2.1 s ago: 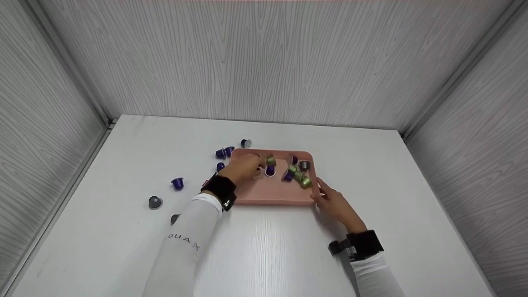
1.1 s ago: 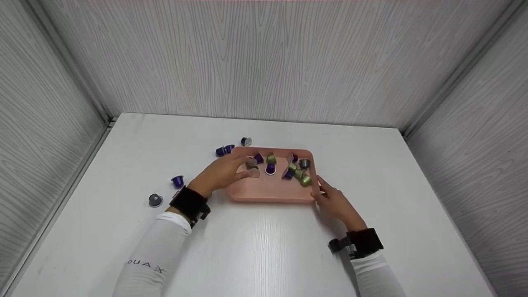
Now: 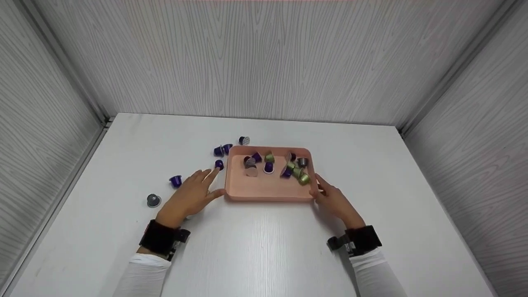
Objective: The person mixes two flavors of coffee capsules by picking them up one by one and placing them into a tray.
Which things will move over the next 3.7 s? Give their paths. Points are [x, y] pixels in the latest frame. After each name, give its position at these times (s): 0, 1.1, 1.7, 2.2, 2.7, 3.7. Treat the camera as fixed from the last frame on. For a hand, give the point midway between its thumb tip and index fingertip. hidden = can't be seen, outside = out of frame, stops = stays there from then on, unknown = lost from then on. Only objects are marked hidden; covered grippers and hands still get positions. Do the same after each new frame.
green coffee capsule: hidden [207, 193] [205, 193] [206, 187] [222, 172] [241, 155]
left hand: [219, 175] [209, 188] [204, 188] [205, 182] [223, 168] [241, 154]

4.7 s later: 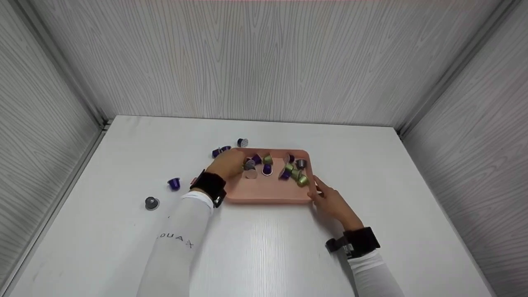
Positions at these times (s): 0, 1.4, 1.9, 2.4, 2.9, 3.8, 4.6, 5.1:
gray coffee capsule: hidden [189, 215] [189, 215] [189, 215] [189, 214] [192, 215] [202, 200] [217, 182]
left hand: [243, 162] [222, 168] [204, 183] [192, 199] [185, 208] [190, 209] [201, 195] [214, 178]

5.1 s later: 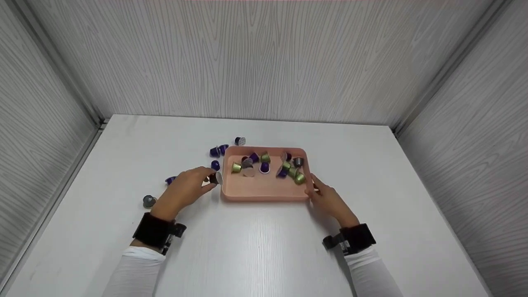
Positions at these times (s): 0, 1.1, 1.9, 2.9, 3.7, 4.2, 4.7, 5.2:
gray coffee capsule: [216, 178] [245, 157] [259, 165] [232, 180] stops
left hand: [213, 176] [245, 153] [255, 163] [253, 168] [232, 168] [220, 171] [195, 181] [182, 199]

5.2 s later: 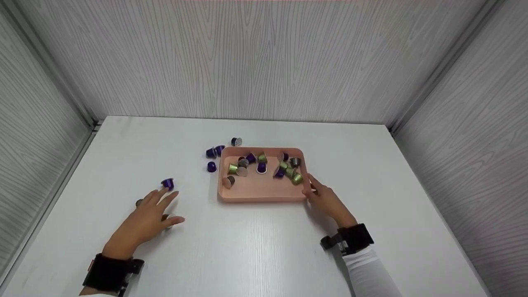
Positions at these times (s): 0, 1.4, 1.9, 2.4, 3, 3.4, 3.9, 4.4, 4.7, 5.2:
gray coffee capsule: [166, 219] [176, 207] [215, 181] [232, 171] [249, 167] [250, 171] [246, 177] [242, 180] stops
left hand: [178, 202] [178, 204] [215, 175] [231, 165] [247, 161] [250, 165] [244, 170] [244, 168] [238, 169] [221, 176]

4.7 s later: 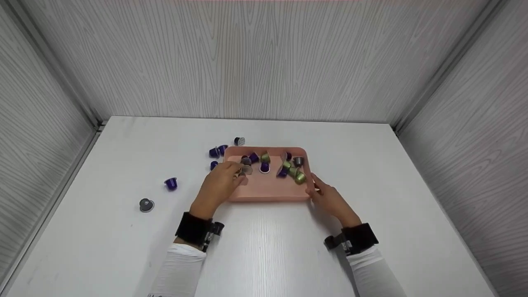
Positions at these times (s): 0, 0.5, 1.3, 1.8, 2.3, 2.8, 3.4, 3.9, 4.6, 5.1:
gray coffee capsule: [146, 205] [146, 205] [146, 205] [146, 205] [146, 202] [146, 199] [149, 192] [174, 182] [213, 167] [240, 158]
left hand: [241, 169] [224, 175] [171, 183] [142, 200] [146, 198] [145, 196] [149, 188] [172, 178] [213, 163] [240, 153]

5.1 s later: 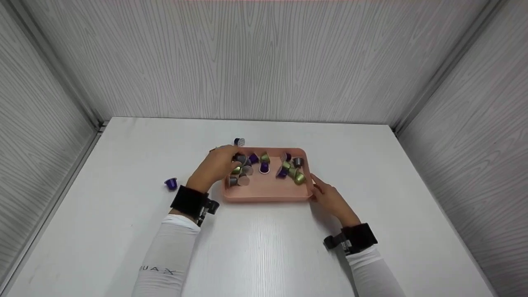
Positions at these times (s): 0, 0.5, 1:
gray coffee capsule: [240, 158] [263, 165] [274, 170]
left hand: [240, 154] [261, 162] [270, 166]

